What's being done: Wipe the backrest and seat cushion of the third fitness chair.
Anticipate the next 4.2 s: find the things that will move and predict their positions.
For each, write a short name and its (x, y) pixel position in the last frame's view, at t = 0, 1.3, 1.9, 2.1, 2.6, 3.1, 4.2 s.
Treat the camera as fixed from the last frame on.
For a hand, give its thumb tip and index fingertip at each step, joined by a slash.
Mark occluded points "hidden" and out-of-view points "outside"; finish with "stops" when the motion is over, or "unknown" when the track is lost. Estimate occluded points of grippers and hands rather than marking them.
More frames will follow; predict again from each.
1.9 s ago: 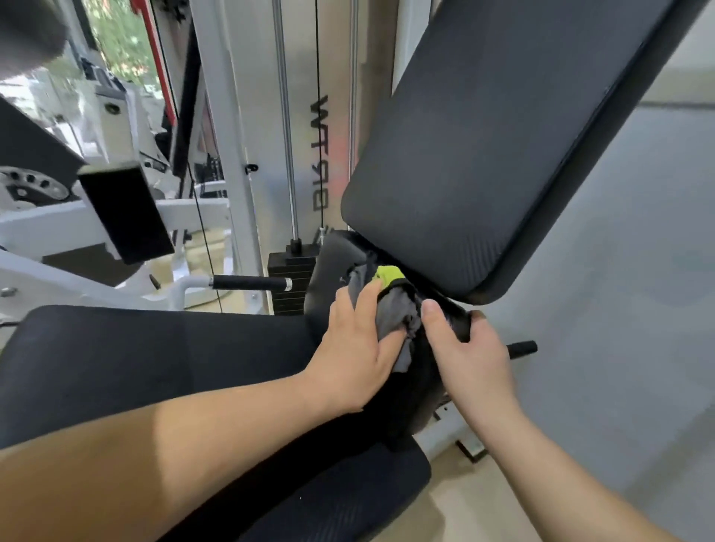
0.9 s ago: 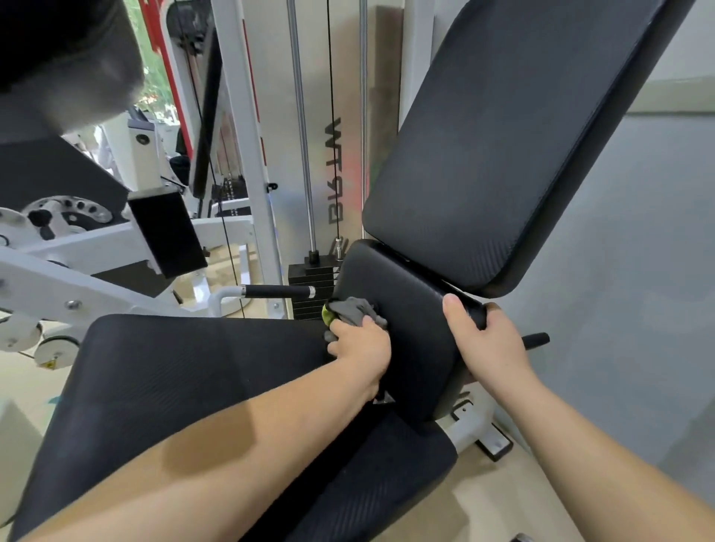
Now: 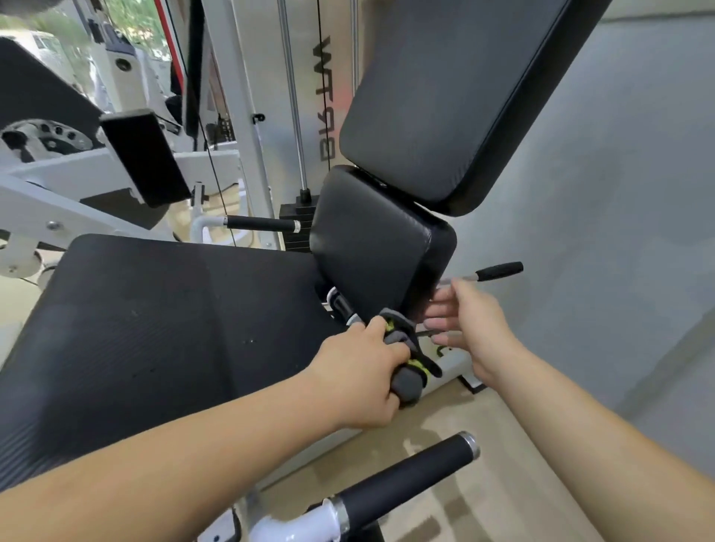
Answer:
green and grey towel: (404, 355) (295, 332) (107, 335) (286, 326) (207, 280) (222, 263) (128, 237)
left hand: (400, 383)/(405, 349) (319, 374)/(308, 343) (183, 357)/(131, 332) (314, 365)/(297, 329) (238, 295)/(181, 281) (247, 284)/(210, 264) (139, 261)/(111, 235)
right hand: (448, 293)/(431, 303) (343, 377)/(345, 363) (299, 350)/(309, 302) (321, 332)/(303, 299) (311, 342)/(305, 307) (319, 345)/(309, 314) (278, 232)/(302, 237)

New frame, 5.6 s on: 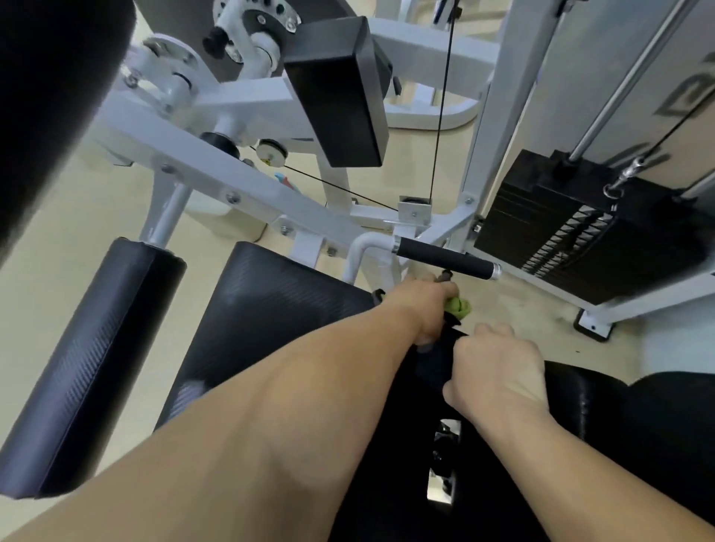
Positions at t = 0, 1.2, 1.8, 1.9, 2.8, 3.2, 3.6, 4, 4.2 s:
green and grey towel: (450, 311) outside outside outside outside outside outside outside outside
left hand: (433, 329)/(449, 296) outside outside outside outside outside outside (11, 539)/(38, 519) outside
right hand: (458, 371)/(469, 353) outside outside outside outside outside outside outside outside

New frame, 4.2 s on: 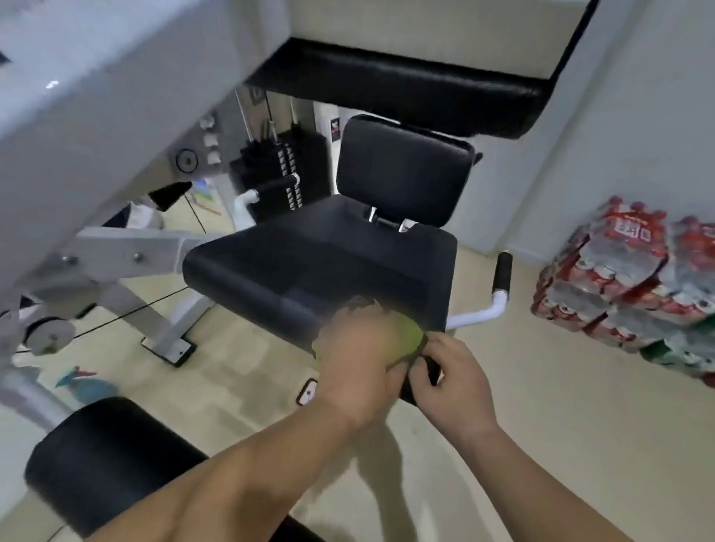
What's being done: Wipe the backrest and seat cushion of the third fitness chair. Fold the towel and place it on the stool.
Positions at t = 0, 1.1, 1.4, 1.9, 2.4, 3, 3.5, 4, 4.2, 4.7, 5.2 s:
green and grey towel: (391, 335) (219, 258) (240, 274) (275, 303) (410, 386) (370, 358) outside hidden hidden hidden hidden
left hand: (404, 367)/(393, 328) (215, 278)/(201, 247) (229, 298)/(225, 264) (271, 329)/(261, 295) (388, 414)/(413, 390) (389, 398)/(369, 361) outside/(388, 492) unknown
right hand: (422, 364)/(407, 359) (303, 327)/(325, 321) (299, 329)/(324, 316) (308, 341)/(326, 311) (420, 348)/(437, 380) (417, 356)/(416, 360) (448, 433)/(458, 489) unknown

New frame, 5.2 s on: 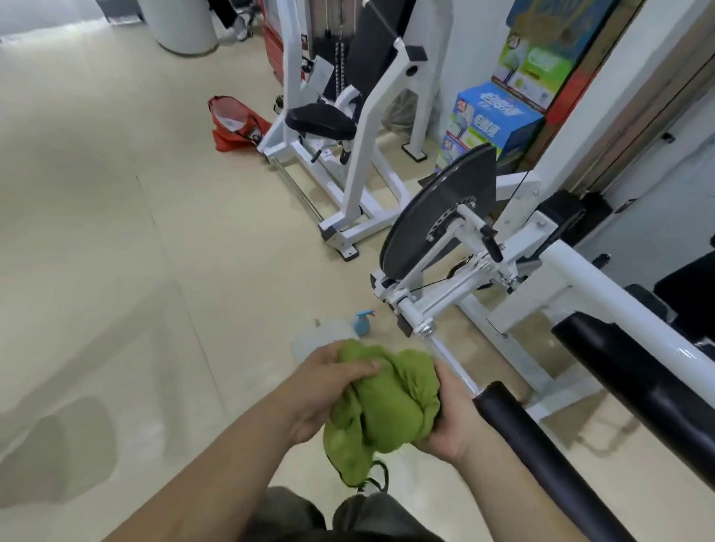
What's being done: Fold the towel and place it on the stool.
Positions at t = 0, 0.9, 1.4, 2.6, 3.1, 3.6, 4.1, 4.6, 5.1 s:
green and grey towel: (382, 405) (303, 283) (323, 328) (344, 333) (357, 335) (342, 329) (337, 340) (328, 346) (330, 353)
left hand: (378, 367)/(379, 367) (302, 231)/(310, 247) (308, 305)/(319, 291) (342, 297)/(348, 299) (346, 306)/(344, 301) (328, 299)/(325, 296) (336, 305)/(337, 306) (303, 327)/(312, 326) (326, 334)/(327, 324)
right hand: (414, 355)/(377, 368) (359, 311)/(342, 306) (348, 353)/(347, 350) (366, 339)/(382, 330) (393, 361)/(401, 349) (369, 346)/(373, 348) (368, 353)/(363, 348) (330, 377)/(337, 374) (345, 361)/(352, 360)

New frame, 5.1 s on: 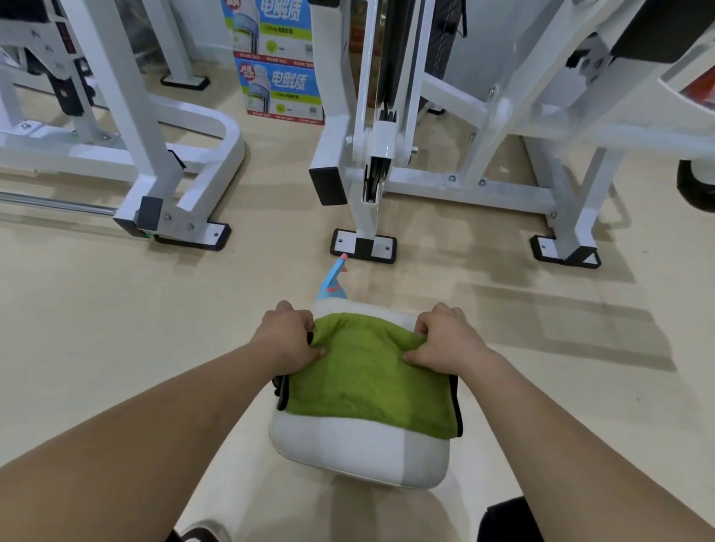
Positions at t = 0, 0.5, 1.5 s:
green and grey towel: (369, 373) (336, 363) (392, 371)
left hand: (322, 350)/(307, 333) (300, 315)/(285, 297) (350, 424)/(373, 347)
right hand: (407, 358)/(418, 342) (376, 343)/(395, 333) (405, 340)/(425, 328)

